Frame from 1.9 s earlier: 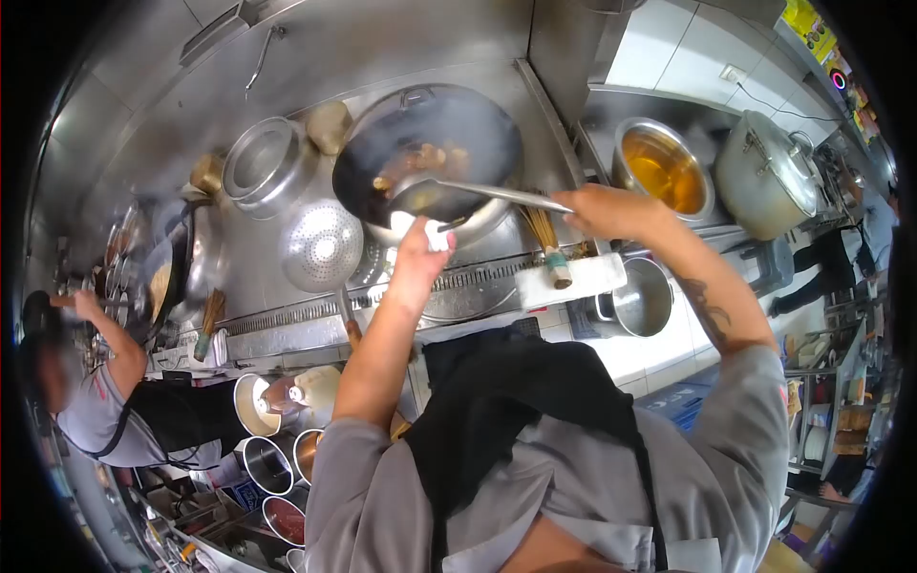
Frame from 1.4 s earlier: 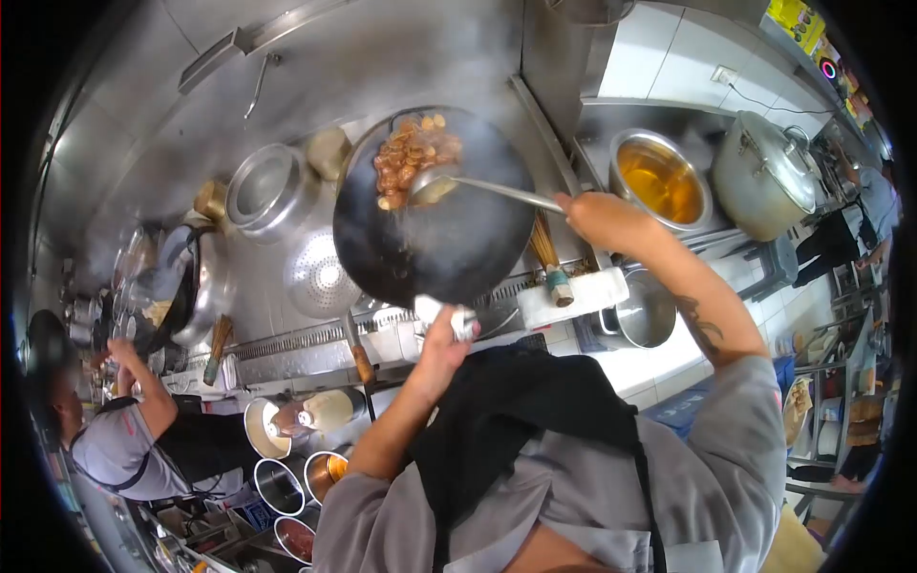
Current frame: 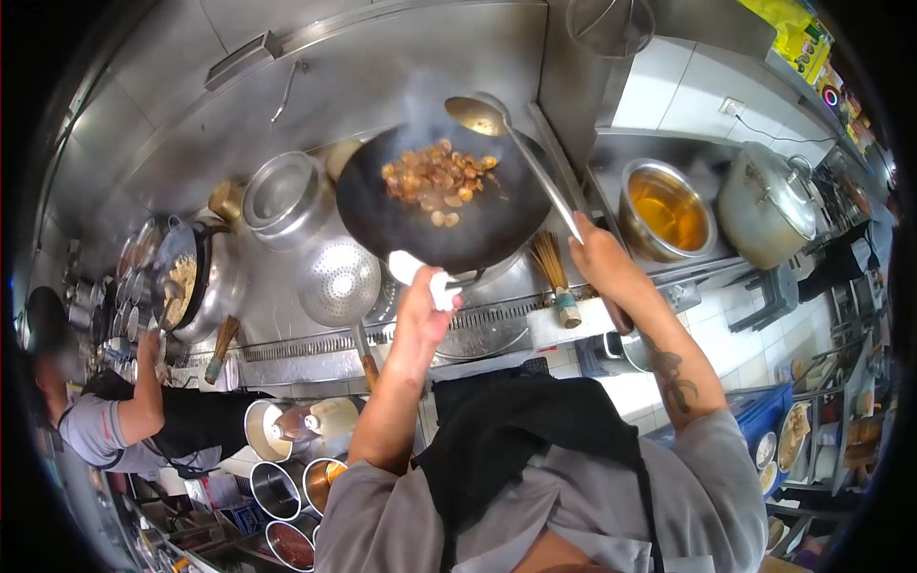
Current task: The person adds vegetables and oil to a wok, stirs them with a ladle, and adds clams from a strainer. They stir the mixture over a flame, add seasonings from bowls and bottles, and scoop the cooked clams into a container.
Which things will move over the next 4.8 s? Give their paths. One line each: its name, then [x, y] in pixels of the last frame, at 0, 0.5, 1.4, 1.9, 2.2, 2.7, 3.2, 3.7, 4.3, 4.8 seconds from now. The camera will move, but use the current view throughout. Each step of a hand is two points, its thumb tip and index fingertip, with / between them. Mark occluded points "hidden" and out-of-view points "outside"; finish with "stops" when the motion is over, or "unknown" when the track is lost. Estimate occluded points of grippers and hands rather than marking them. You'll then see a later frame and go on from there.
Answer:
black wok: [444, 196] [447, 235] [439, 250] [576, 237] [710, 298] [598, 210] [605, 140] [622, 180] [640, 342] [644, 334]
metal ladle with wooden handle: [542, 178] [496, 287] [514, 279] [673, 334] [748, 410] [539, 217] [524, 75] [513, 218] outside outside
white cloth: [423, 276] [417, 315] [421, 334] [496, 347] [614, 354] [498, 190] [530, 118] [544, 134] [546, 242] [551, 242]
stir-fried clams: [437, 178] [448, 239] [475, 200] [577, 195] [693, 247] [653, 272] [659, 269] [661, 560] outside outside
left hand: [439, 276]/[437, 271] [429, 307]/[428, 310] [438, 329]/[437, 329] [517, 352]/[521, 346] [625, 363]/[630, 366] [501, 196]/[503, 203] [531, 122]/[530, 124] [540, 143]/[540, 147] [544, 256]/[544, 260] [549, 255]/[548, 259]
right hand: [576, 243]/[579, 219] [517, 293]/[499, 301] [553, 297]/[516, 297] [700, 376]/[679, 360] [749, 448]/[740, 425] [516, 224]/[527, 219] [489, 69]/[510, 75] [353, 197]/[408, 224] [419, 547]/[428, 552] [431, 548]/outside

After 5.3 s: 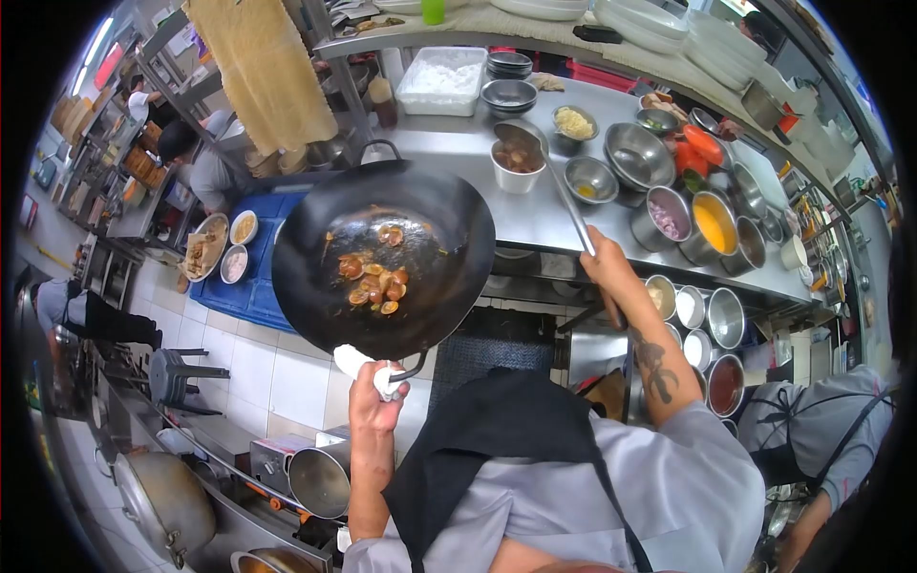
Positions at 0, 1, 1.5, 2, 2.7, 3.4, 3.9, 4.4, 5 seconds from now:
black wok: [384, 259] [391, 252] [382, 266] [325, 299] [324, 327] [359, 285] [361, 283] [370, 276] [392, 266]
metal ladle with wooden handle: [575, 215] [572, 221] [486, 256] [434, 301] [353, 393] [573, 217] [577, 218] [578, 209] [543, 243]
white cloth: [367, 367] [367, 350] [369, 363] [339, 391] [342, 413] [348, 397] [352, 396] [353, 387] [373, 361]
left hand: [380, 361]/[384, 361] [384, 344]/[387, 343] [384, 359]/[389, 361] [354, 384]/[358, 383] [352, 409]/[356, 407] [359, 391]/[365, 391] [363, 388]/[368, 389] [365, 379]/[369, 379] [388, 356]/[391, 356]
right hand: [587, 254]/[590, 229] [585, 274]/[587, 244] [518, 309]/[510, 282] [486, 352]/[476, 317] [390, 400]/[378, 406] [590, 253]/[579, 240] [591, 253]/[591, 224] [601, 271]/[605, 237] [570, 298]/[560, 272]

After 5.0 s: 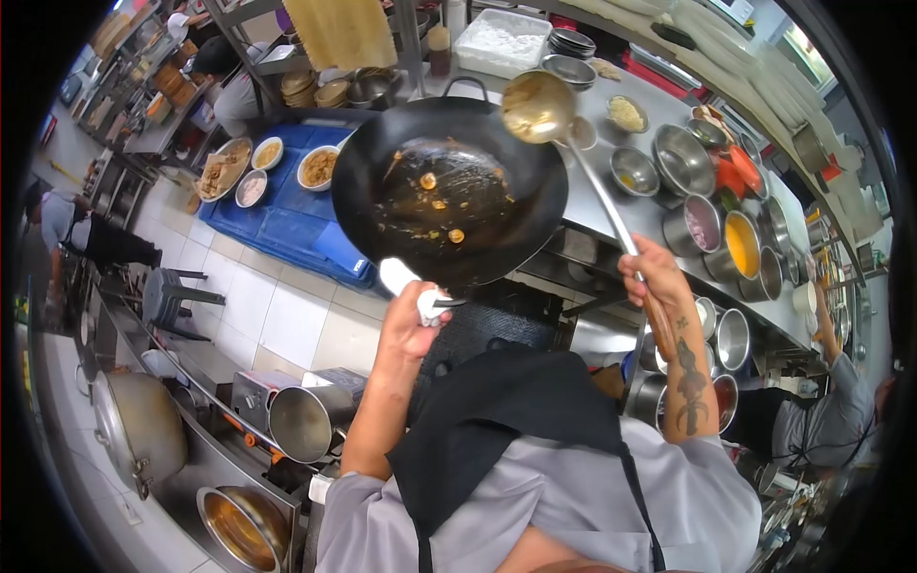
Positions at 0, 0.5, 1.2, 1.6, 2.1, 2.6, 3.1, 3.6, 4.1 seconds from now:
black wok: [450, 192] [433, 196] [395, 222] [366, 209] [383, 219] [428, 205] [431, 197] stops
metal ladle with wooden handle: [605, 201] [513, 232] [441, 292] [489, 269] [432, 285] [621, 186] [633, 187] [627, 194] [621, 204]
white cloth: [410, 286] [401, 294] [385, 315] [371, 315] [378, 321] [385, 313] [387, 308] [378, 301] [371, 294]
left hand: [427, 284]/[429, 285] [419, 292]/[423, 292] [399, 310]/[402, 310] [388, 312]/[389, 308] [392, 318]/[392, 314] [399, 308]/[407, 311] [400, 301]/[404, 302] [394, 294]/[398, 294] [387, 289]/[391, 292]
right hand: [623, 259]/[615, 233] [570, 292]/[560, 256] [495, 311]/[469, 310] [527, 304]/[518, 300] [480, 310]/[454, 310] [635, 245]/[630, 212] [646, 227]/[653, 197] [639, 244]/[645, 211] [619, 245]/[624, 228]

